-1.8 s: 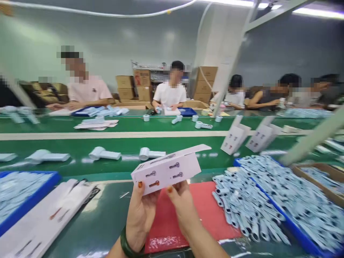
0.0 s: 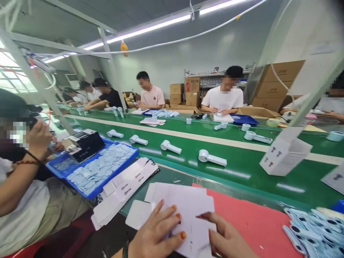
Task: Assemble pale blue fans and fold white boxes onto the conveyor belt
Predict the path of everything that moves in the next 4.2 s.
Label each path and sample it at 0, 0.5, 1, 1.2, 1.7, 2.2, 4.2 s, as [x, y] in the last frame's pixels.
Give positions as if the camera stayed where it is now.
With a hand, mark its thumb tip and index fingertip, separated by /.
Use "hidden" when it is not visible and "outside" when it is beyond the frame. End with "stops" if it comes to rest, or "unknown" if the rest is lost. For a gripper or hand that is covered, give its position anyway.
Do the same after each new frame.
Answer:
white printed box: [175, 214] [185, 255] outside [235, 233] [325, 244] outside [254, 187]
left hand: [170, 241]/[184, 239] outside/[194, 238] outside/[188, 213] [188, 228]/[187, 184] [208, 212]/[219, 190] [219, 213]/[236, 202] [235, 199]/[224, 161]

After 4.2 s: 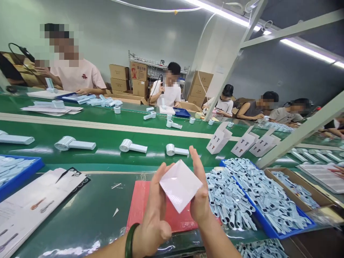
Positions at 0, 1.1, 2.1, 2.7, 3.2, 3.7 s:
white printed box: [181, 186] [207, 132] [219, 135] stops
pale blue handheld fan: [177, 150] [177, 150] [169, 190] [171, 191] [170, 199] [169, 200]
small pale blue fan cover: hidden hidden hidden [178, 188] [175, 201] [175, 202]
left hand: [166, 203]/[161, 159] [173, 179]/[177, 175] [171, 188]/[168, 187] [174, 189]/[175, 188] [172, 202]/[176, 197] [171, 201]/[176, 199]
right hand: [200, 196]/[192, 153] [201, 144]/[205, 143] [202, 187]/[204, 186] [181, 192]/[181, 188] [177, 201]/[173, 190] [177, 204]/[172, 191]

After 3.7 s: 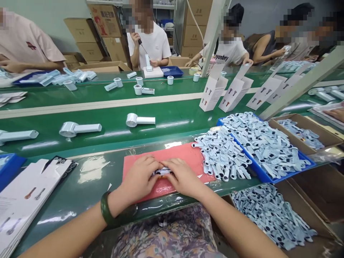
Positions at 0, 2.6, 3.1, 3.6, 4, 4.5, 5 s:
pale blue handheld fan: [157, 171] [206, 109] stops
pale blue handheld fan: [80, 129] [152, 116] [152, 157] [148, 172] [151, 171] [151, 184] [157, 187]
small pale blue fan cover: hidden [169, 159] [173, 155] [162, 171] [163, 172] [159, 186] [164, 187]
left hand: [158, 171]/[163, 168] [159, 114]/[157, 113] [157, 160]/[161, 154] [160, 175]/[163, 169] [159, 173]/[164, 170] [159, 188]/[162, 183] [158, 188]/[163, 182]
right hand: [165, 173]/[159, 162] [173, 162]/[170, 160] [176, 160]/[173, 155] [167, 174]/[165, 173] [167, 175]/[164, 174] [166, 186]/[163, 175] [166, 189]/[160, 175]

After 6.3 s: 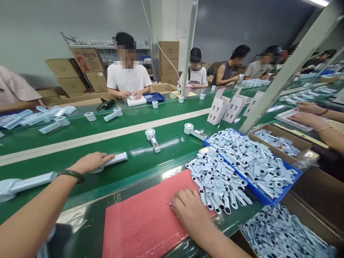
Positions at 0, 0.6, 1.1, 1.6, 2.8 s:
pale blue handheld fan: [107, 161] [141, 206] [142, 226] [151, 235] [153, 234]
small pale blue fan cover: [173, 204] [177, 222] [156, 222] [157, 247] [161, 235]
left hand: [119, 155]/[116, 153] [141, 212]/[141, 201] [153, 229]/[156, 220] [154, 248]/[155, 240] [154, 242]/[162, 227]
right hand: [176, 203]/[175, 205] [180, 227]/[183, 225] [161, 223]/[161, 222] [164, 243]/[158, 223] [164, 240]/[159, 226]

